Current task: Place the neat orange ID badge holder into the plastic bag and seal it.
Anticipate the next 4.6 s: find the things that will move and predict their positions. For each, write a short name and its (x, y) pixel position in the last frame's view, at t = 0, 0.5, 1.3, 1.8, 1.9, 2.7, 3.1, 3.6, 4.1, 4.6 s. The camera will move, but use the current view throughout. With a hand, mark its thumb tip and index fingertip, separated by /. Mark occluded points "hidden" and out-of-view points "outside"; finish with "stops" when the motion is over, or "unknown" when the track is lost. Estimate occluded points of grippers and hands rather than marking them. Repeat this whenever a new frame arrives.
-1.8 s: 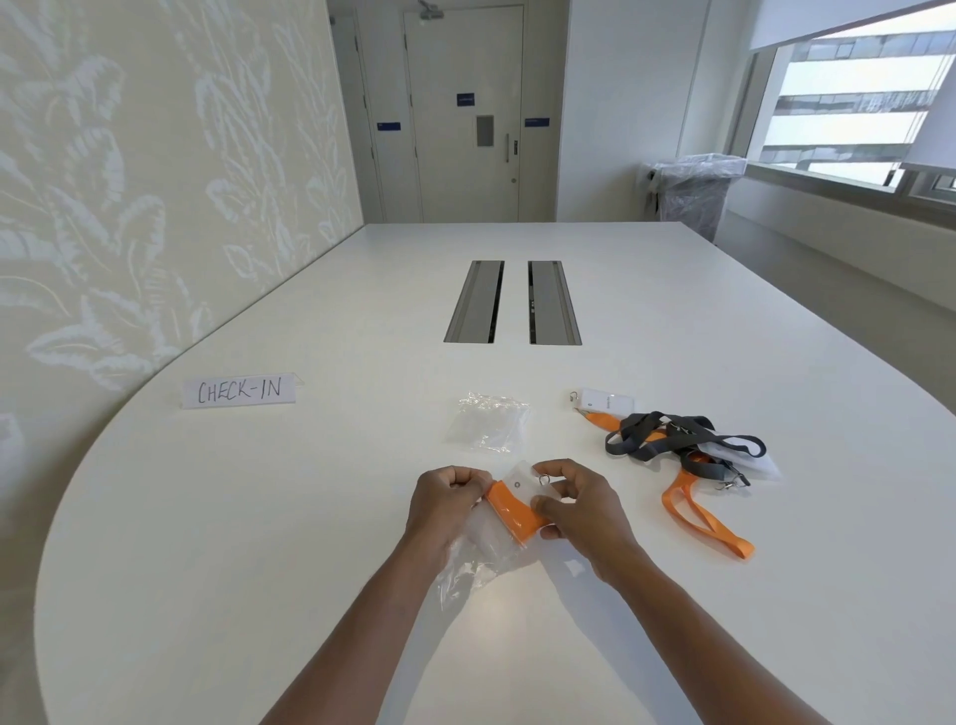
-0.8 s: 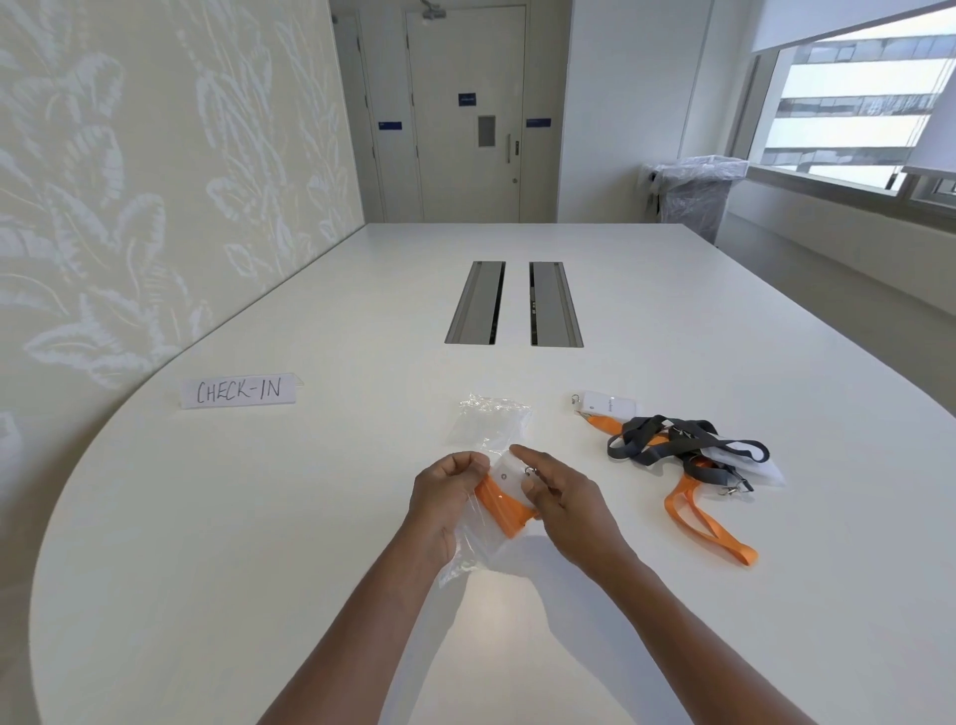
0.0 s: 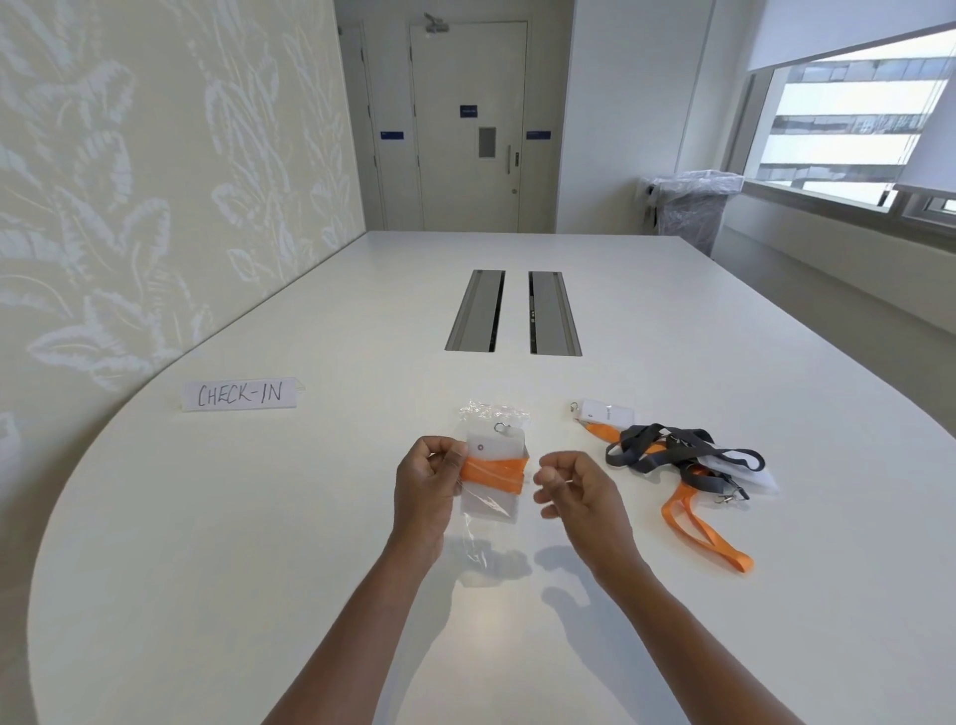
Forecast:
badge holder wrapped in orange lanyard: (493, 472) (494, 473) (511, 487) (515, 497) (516, 503) (514, 506) (509, 508) (503, 503) (505, 506) (502, 519)
clear plastic zip bag: (491, 523) (492, 525) (516, 528) (519, 518) (520, 521) (516, 508) (511, 506) (500, 504) (505, 506) (500, 519)
left hand: (461, 445)/(458, 451) (464, 446)/(461, 449) (485, 460)/(493, 438) (490, 459)/(502, 450) (496, 465)/(505, 454) (500, 468)/(508, 466) (502, 462)/(504, 458) (492, 442)/(499, 439) (489, 447)/(493, 450) (503, 460)/(503, 463)
right hand: (540, 471)/(540, 468) (531, 475)/(527, 479) (548, 461)/(542, 470) (553, 467)/(549, 479) (555, 469)/(550, 482) (543, 469)/(546, 465) (536, 463)/(539, 461) (513, 475)/(514, 454) (517, 463)/(520, 462) (517, 472)/(508, 468)

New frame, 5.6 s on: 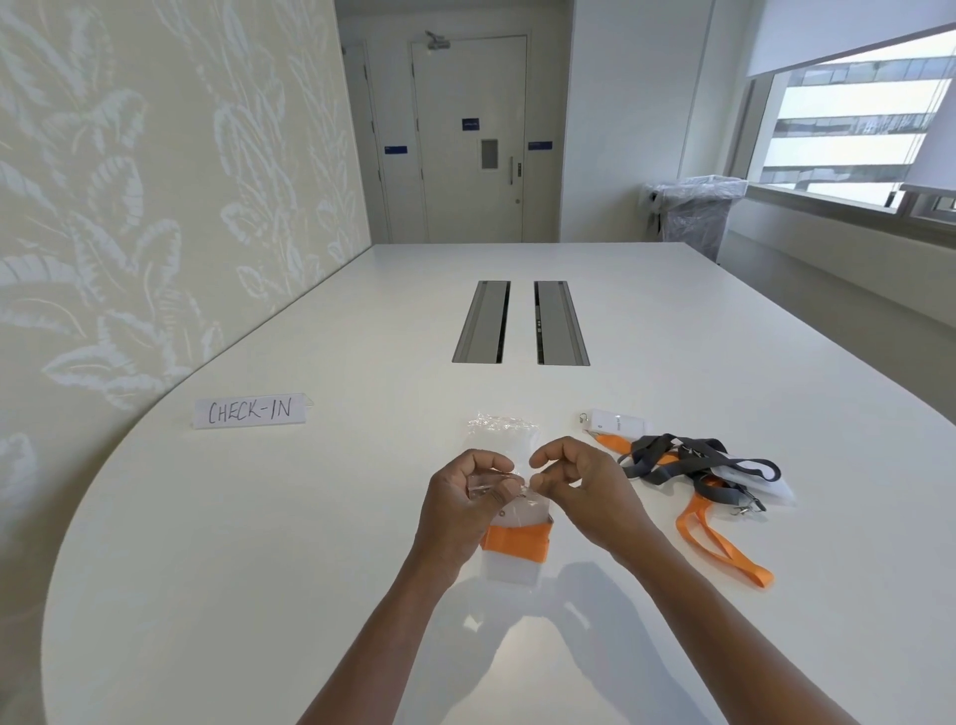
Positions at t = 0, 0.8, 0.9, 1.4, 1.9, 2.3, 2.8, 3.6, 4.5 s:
left hand: (520, 481)/(511, 465) (515, 481)/(497, 456) (515, 481)/(502, 459) (491, 478)/(497, 482) (487, 472)/(491, 476) (490, 472)/(496, 475) (502, 485)/(504, 490) (492, 474)/(494, 480) (501, 480)/(506, 487)
right hand: (537, 478)/(535, 468) (520, 483)/(530, 493) (521, 482)/(531, 493) (534, 471)/(535, 482) (530, 474)/(531, 484) (512, 474)/(516, 484) (512, 485)/(514, 493) (530, 472)/(527, 480) (524, 477)/(520, 488)

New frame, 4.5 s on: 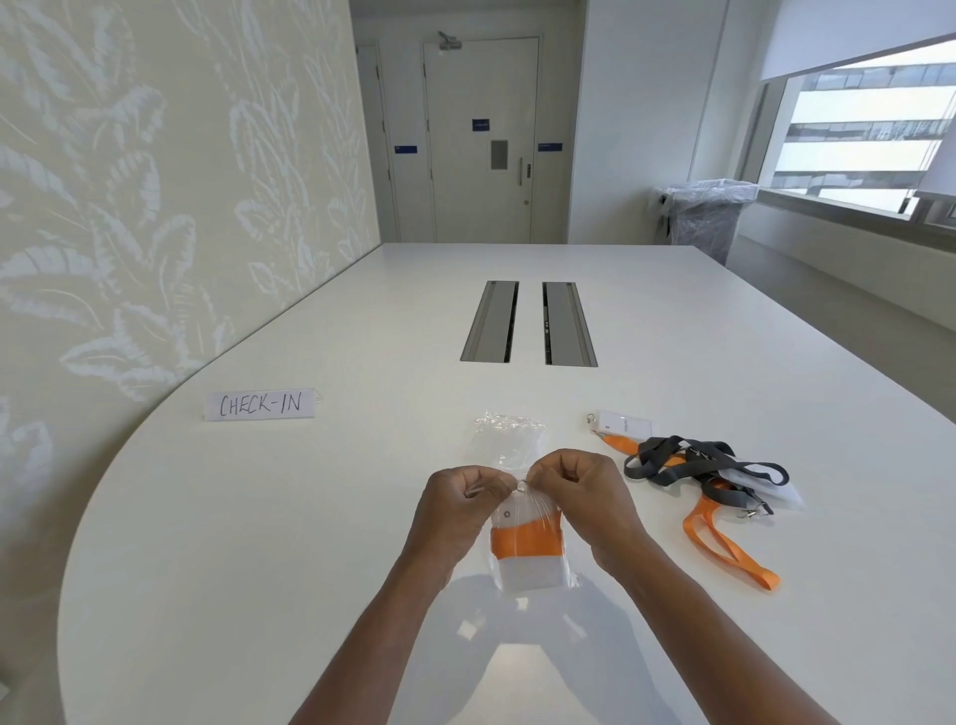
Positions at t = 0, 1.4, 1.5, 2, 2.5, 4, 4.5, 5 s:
badge holder wrapped in orange lanyard: (527, 538) (515, 548) (512, 543) (516, 531) (499, 560) (439, 622) stops
clear plastic zip bag: (527, 537) (513, 545) (513, 542) (516, 531) (499, 560) (439, 624) (445, 621) (451, 618)
left hand: (510, 476)/(515, 484) (502, 483)/(512, 491) (501, 480)/(510, 490) (494, 472)/(495, 484) (469, 504)/(471, 519) (396, 608)/(385, 567) (494, 558)/(496, 534) (605, 547)/(596, 515)
right hand: (532, 475)/(528, 485) (516, 485)/(518, 494) (515, 480)/(516, 491) (540, 462)/(536, 479) (520, 514)/(524, 515) (478, 568)/(486, 553) (548, 560)/(546, 544) (607, 553)/(596, 529)

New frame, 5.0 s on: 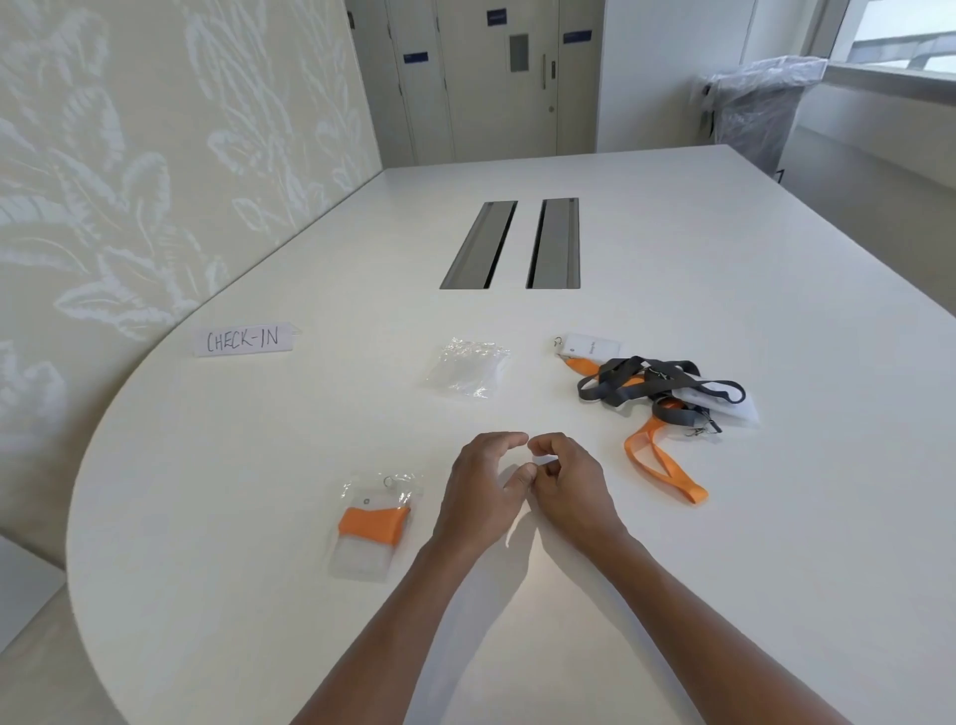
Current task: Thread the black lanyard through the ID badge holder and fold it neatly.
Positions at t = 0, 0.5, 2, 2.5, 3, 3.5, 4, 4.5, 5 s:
badge holder with black lanyard: (705, 396) (705, 396) (735, 318) (695, 215) (558, 184) (485, 222) (487, 297) (470, 266) (484, 258)
left hand: (528, 464)/(526, 434) (612, 448)/(603, 413) (633, 421)/(623, 398) (633, 269)/(603, 235) (569, 208)/(551, 201) (504, 228)/(482, 198) (467, 302)/(459, 291) (455, 275)/(447, 271) (468, 264)/(460, 257)
right hand: (539, 470)/(532, 448) (637, 421)/(633, 406) (781, 294)/(774, 272) (755, 153)/(762, 123) (597, 221)/(596, 213) (596, 273)/(599, 293) (595, 292)/(599, 304) (531, 364)/(517, 378) (545, 320)/(524, 349)

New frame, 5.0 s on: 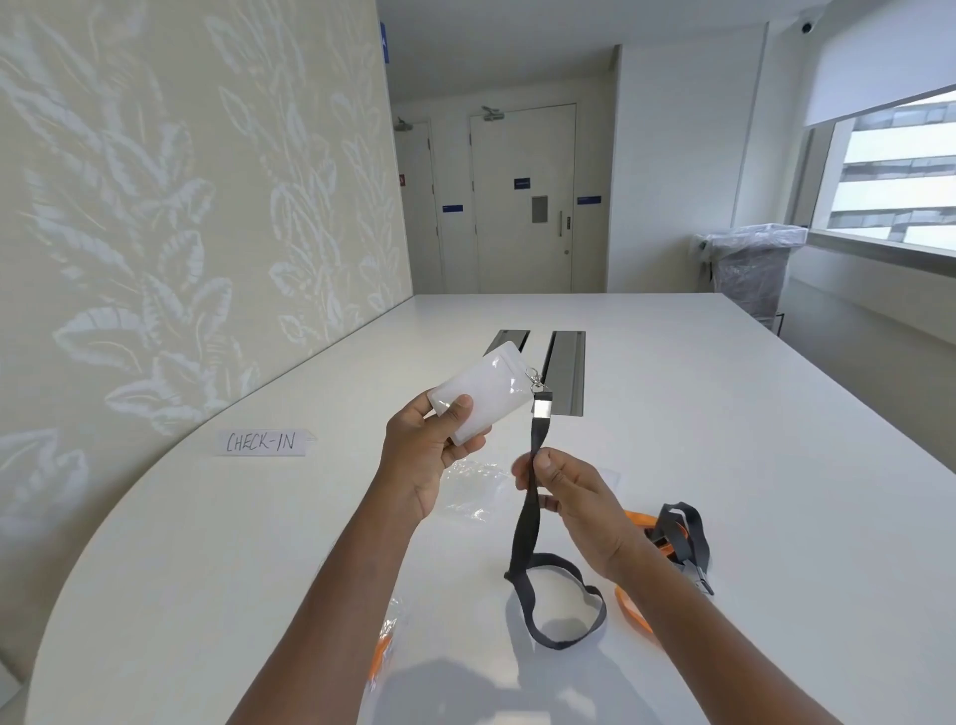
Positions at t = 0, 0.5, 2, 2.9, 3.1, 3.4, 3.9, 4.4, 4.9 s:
badge holder with black lanyard: (484, 393) (528, 437) (471, 393) (492, 402) (494, 402) (493, 402) (493, 403) (479, 411) (465, 395)
left hand: (469, 397)/(464, 389) (509, 438)/(510, 433) (448, 400)/(449, 404) (477, 402)/(472, 404) (478, 405)/(474, 406) (481, 403)/(475, 408) (477, 406)/(475, 406) (466, 409)/(463, 417) (449, 399)/(449, 396)
right hand: (535, 452)/(515, 477) (535, 488)/(546, 499) (522, 451)/(518, 464) (485, 472)/(471, 474) (502, 452)/(467, 467) (499, 463)/(463, 483) (502, 463)/(489, 498) (524, 505)/(508, 536) (534, 536)/(510, 551)

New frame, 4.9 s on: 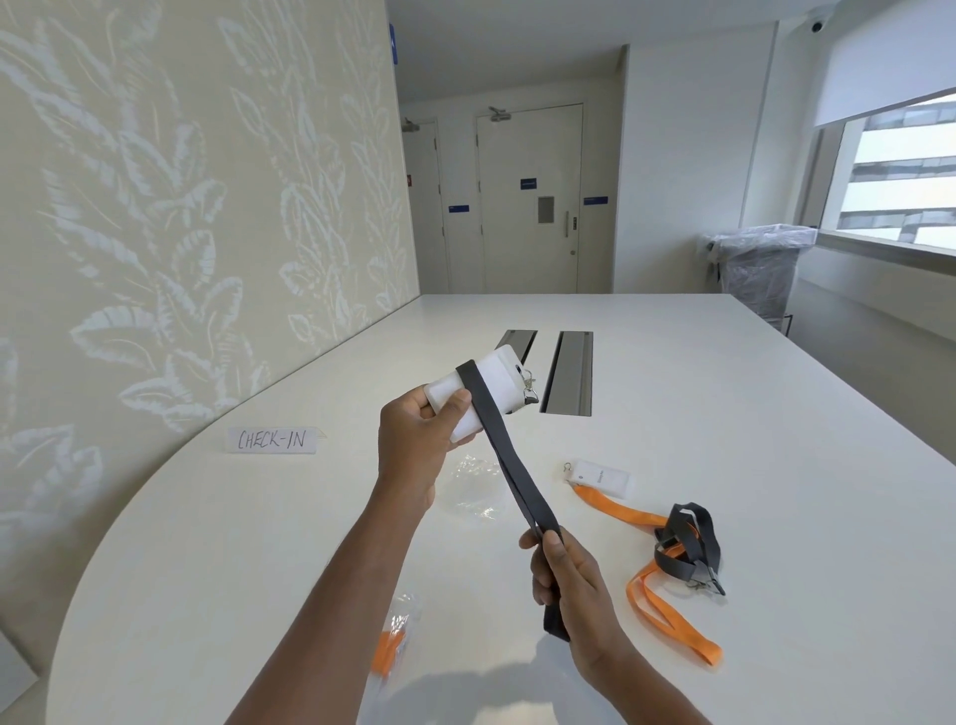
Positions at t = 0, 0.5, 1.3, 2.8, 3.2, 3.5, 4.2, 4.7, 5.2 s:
badge holder with black lanyard: (478, 393) (465, 388) (453, 376) (506, 545) (466, 501) (453, 458) (479, 565) (464, 563) (480, 584)
left hand: (462, 397)/(462, 395) (452, 391)/(449, 390) (440, 378)/(435, 375) (497, 526)/(495, 531) (462, 492)/(461, 494) (448, 450)/(449, 452) (453, 544)/(467, 546) (452, 539)/(454, 541) (478, 558)/(478, 557)
right hand: (546, 534)/(522, 549) (555, 567)/(564, 573) (529, 625)/(549, 628) (527, 390)/(522, 373) (495, 423)/(502, 430) (479, 551)/(475, 566) (504, 550)/(482, 546) (469, 548)/(465, 524) (487, 564)/(478, 542)

